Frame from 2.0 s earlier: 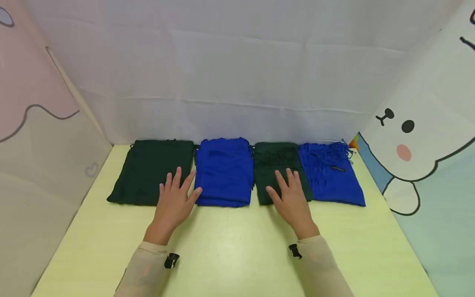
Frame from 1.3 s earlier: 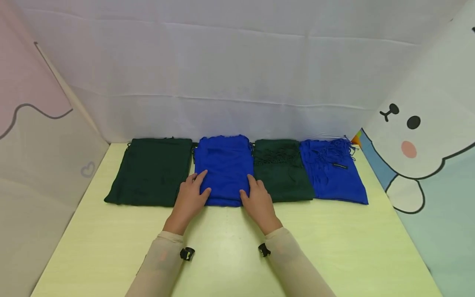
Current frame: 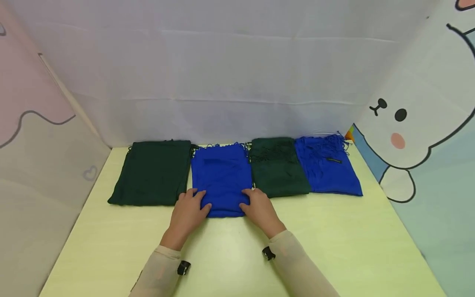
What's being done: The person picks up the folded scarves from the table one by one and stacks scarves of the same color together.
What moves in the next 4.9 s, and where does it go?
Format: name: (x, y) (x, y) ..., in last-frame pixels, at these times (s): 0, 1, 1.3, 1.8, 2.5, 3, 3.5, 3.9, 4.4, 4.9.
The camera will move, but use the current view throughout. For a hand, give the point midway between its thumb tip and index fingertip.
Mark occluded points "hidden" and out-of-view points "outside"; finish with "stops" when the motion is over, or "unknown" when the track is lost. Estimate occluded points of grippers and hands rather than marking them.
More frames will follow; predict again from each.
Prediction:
left hand: (207, 198) (277, 190) (303, 190) (312, 190) (310, 186) (315, 188) (320, 186) (315, 169) stops
right hand: (242, 198) (319, 176) (343, 176) (360, 178) (346, 177) (353, 171) (353, 173) (353, 174) (349, 170) (350, 170)

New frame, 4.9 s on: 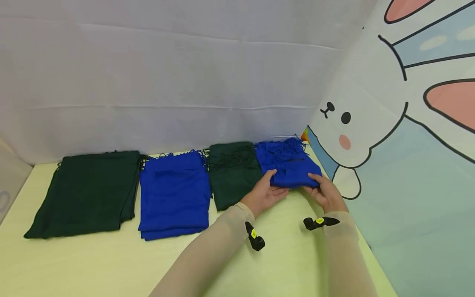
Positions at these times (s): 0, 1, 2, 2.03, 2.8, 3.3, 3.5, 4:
folded blue scarf with black label: (288, 164) (288, 168) (285, 168) (284, 168) (264, 162) (245, 161) (239, 161) (223, 158)
left hand: (275, 175) (276, 174) (268, 160) (267, 160) (245, 155) (224, 153) (217, 153) (200, 152)
right hand: (308, 172) (306, 176) (301, 168) (301, 167) (284, 158) (266, 156) (260, 156) (246, 152)

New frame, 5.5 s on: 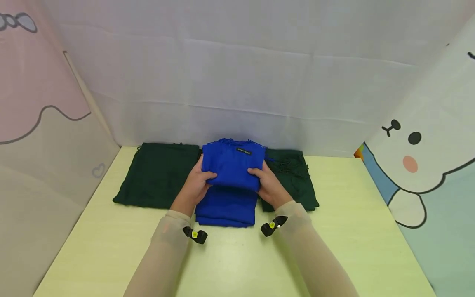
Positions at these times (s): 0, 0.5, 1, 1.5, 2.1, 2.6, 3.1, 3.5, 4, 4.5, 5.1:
folded blue scarf with black label: (233, 164) (231, 177) (229, 184) stops
small folded dark green scarf: (290, 177) (290, 177) (290, 177) (290, 177) (290, 177) (290, 177) (290, 177) (289, 180) (288, 181) (295, 187) (298, 194)
left hand: (212, 161) (207, 176) (207, 188) (215, 202) (215, 205) (220, 199) (272, 195) (275, 197) (277, 202) (282, 210) (285, 220)
right hand: (250, 160) (248, 176) (250, 188) (242, 200) (241, 202) (246, 200) (283, 187) (311, 185) (308, 193) (315, 200) (319, 207)

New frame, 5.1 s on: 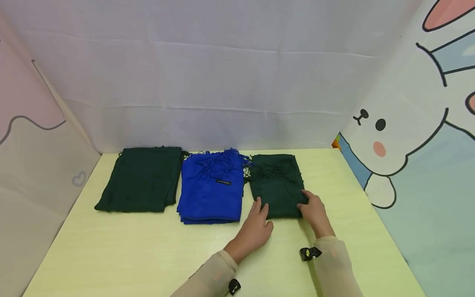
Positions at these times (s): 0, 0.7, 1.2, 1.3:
left hand: (268, 212) (224, 195) (157, 193) (149, 192)
right hand: (300, 197) (286, 187) (234, 172) (220, 173)

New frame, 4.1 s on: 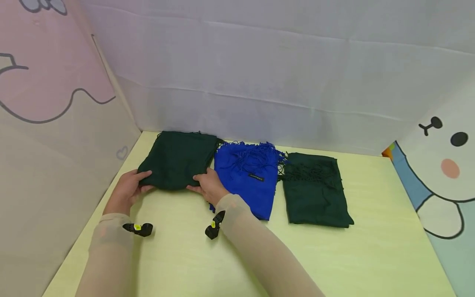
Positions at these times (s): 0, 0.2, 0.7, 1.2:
left hand: (150, 169) (149, 167) (151, 158) (155, 150)
right hand: (200, 172) (203, 168) (204, 158) (212, 149)

